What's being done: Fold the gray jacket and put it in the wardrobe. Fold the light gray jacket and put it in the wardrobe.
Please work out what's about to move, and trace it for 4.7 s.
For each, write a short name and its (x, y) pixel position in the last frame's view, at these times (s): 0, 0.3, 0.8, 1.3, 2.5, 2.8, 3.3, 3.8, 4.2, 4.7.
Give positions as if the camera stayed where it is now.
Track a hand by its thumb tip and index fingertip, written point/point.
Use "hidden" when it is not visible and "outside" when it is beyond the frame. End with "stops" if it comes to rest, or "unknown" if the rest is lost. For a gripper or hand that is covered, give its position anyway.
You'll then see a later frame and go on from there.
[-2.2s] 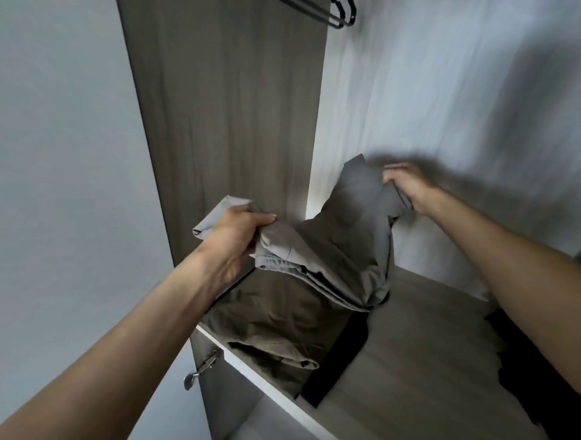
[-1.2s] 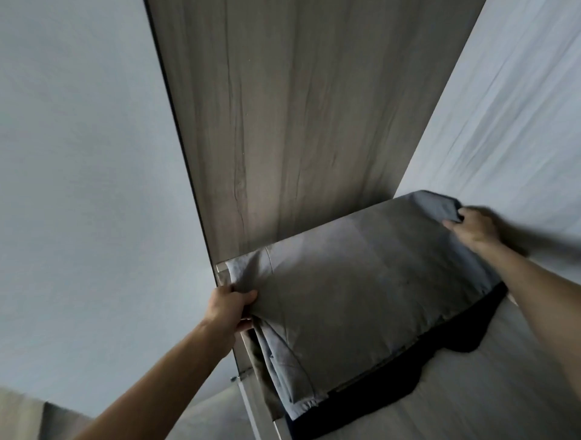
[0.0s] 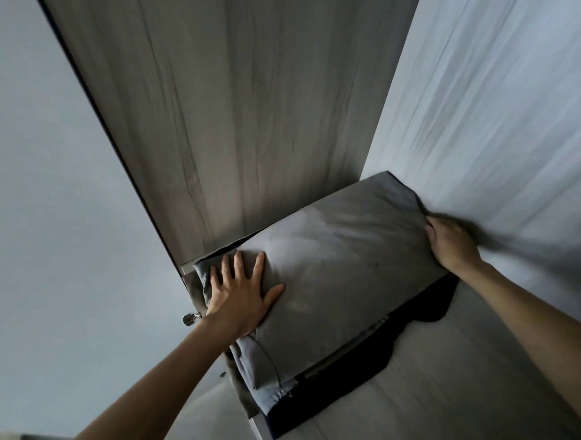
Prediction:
folded gray jacket: (331, 272) (321, 275) (287, 277) (287, 277) hidden hidden hidden hidden hidden hidden
left hand: (281, 282)/(259, 249) (275, 286)/(257, 256) (314, 270)/(315, 239) outside unknown
right hand: (429, 228)/(431, 225) (332, 293)/(335, 264) (290, 349)/(290, 324) outside unknown

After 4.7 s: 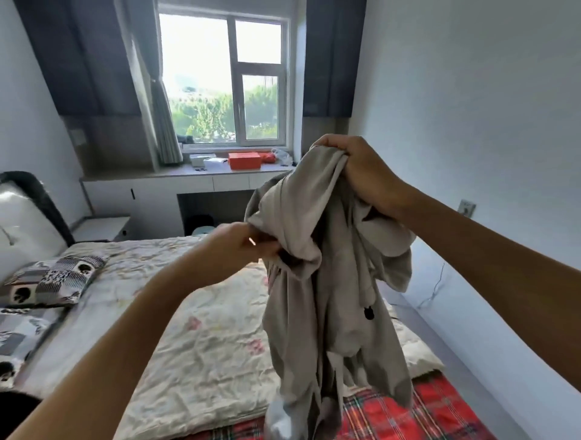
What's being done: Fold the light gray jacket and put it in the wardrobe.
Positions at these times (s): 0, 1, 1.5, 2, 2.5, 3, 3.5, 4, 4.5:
light gray hooded jacket: (331, 281) (302, 269) (281, 290) (305, 259) (337, 257) (339, 242) (361, 269) (349, 382) (322, 367)
left hand: (285, 237)/(276, 233) (280, 152)/(289, 160) (256, 188)/(249, 197) (270, 251)/(263, 239) (270, 243)/(271, 251) (274, 197)/(270, 203) (292, 218)/(292, 218) (275, 263)/(270, 279) (261, 338)/(248, 341)
right hand: (333, 151)/(310, 156) (353, 232)/(353, 239) (298, 217)/(289, 207) (329, 126)/(318, 132) (382, 151)/(380, 160) (403, 165)/(394, 162) (413, 182)/(403, 178) (408, 179)/(388, 176) (315, 260)/(311, 259)

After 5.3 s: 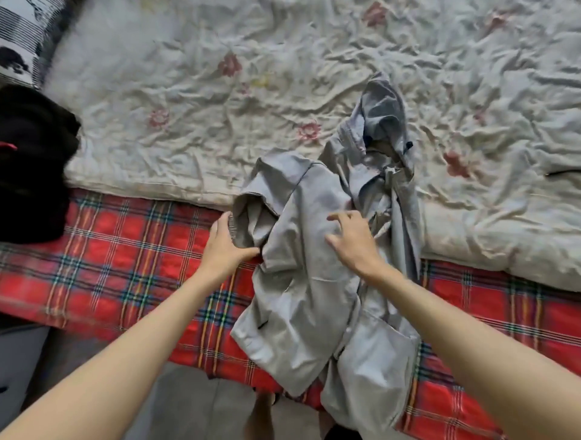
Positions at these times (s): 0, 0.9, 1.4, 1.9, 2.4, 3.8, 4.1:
light gray hooded jacket: (327, 268) (315, 250) (335, 260) (329, 273) (358, 251) (390, 258) (377, 261)
left hand: (259, 250)/(232, 215) (193, 245)/(180, 229) (335, 303)/(338, 297) (291, 280)/(292, 282) (360, 295)/(371, 279) (313, 283)/(306, 268) (274, 296)/(266, 284)
right hand: (328, 236)/(328, 219) (290, 295)/(276, 283) (396, 326)/(404, 327) (382, 333)/(407, 322) (514, 283)/(528, 287) (459, 345)/(459, 328) (356, 334)/(350, 311)

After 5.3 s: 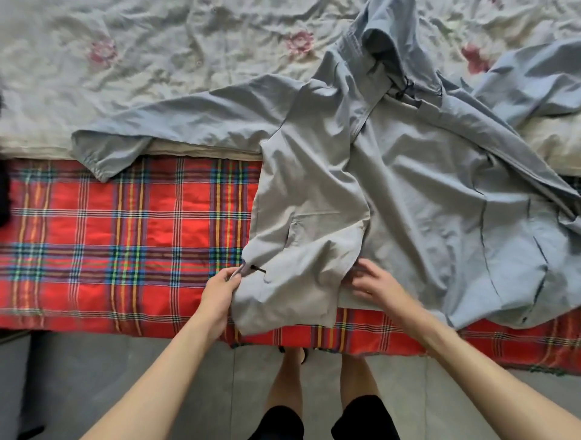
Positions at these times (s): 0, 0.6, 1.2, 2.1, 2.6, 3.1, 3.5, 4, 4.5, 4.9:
light gray hooded jacket: (381, 181) (380, 191) (375, 200) (374, 150) (363, 122) (373, 148) (374, 173) (377, 169) (380, 174) (373, 179)
left hand: (240, 275)/(247, 272) (239, 277)/(247, 269) (238, 296)/(237, 300) (252, 50)/(250, 50) (255, 188)/(240, 182) (242, 235)/(249, 241) (233, 275)/(236, 285) (262, 288)/(256, 266) (277, 271)/(273, 273) (213, 328)/(219, 305)
right hand: (356, 287)/(341, 270) (359, 299)/(357, 275) (346, 282)/(350, 277) outside (337, 199)/(340, 184) (350, 289)/(348, 291) (313, 293)/(330, 287) (344, 238)/(336, 238) (350, 215)/(349, 217) (341, 300)/(339, 295)

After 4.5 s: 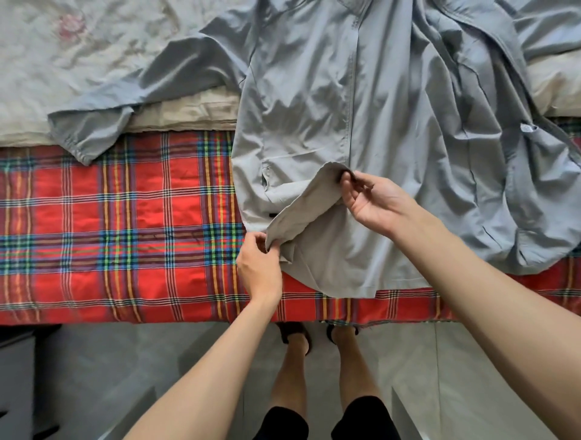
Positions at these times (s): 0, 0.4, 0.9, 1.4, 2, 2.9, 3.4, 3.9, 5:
light gray hooded jacket: (377, 122) (369, 133) (375, 136) (380, 144) (375, 148) (380, 145) (383, 149) (382, 152) (374, 142)
left hand: (275, 240)/(271, 242) (212, 304)/(217, 279) (225, 268)/(224, 277) (234, 278)/(236, 284) (243, 291)/(247, 290) (247, 287)/(248, 302) (244, 288)/(249, 303) (240, 300)/(238, 317) (242, 143)/(242, 154)
right hand: (348, 173)/(346, 173) (345, 265)/(342, 260) (383, 280)/(382, 283) (407, 303)/(406, 314) (361, 273)/(363, 286) (373, 293)/(371, 302) (389, 292)/(394, 304) (389, 309)/(395, 321) (357, 134)/(371, 124)

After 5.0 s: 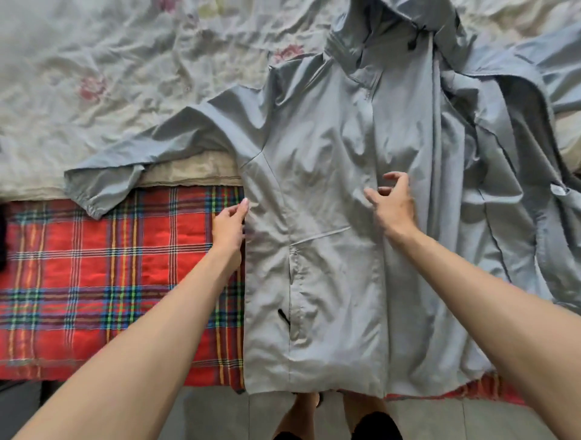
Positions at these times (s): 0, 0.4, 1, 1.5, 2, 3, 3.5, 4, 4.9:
light gray hooded jacket: (386, 200) (386, 171) (385, 142) (383, 138) (388, 148) (401, 185) (437, 171) (432, 177) (417, 197)
left hand: (248, 199)/(249, 207) (242, 159)/(225, 170) (239, 96)/(214, 82) (298, 73)/(288, 60) (343, 112)/(336, 84) (479, 85)/(471, 94) (468, 59)/(461, 68) (408, 40)/(404, 57) (443, 279)/(455, 283)
right hand: (367, 190)/(382, 179) (365, 150)/(367, 139) (367, 83)/(366, 73) (366, 64)/(378, 52) (363, 17)/(377, 20) (537, 138)/(542, 133) (530, 168)/(539, 147) outside (501, 353)/(518, 315)

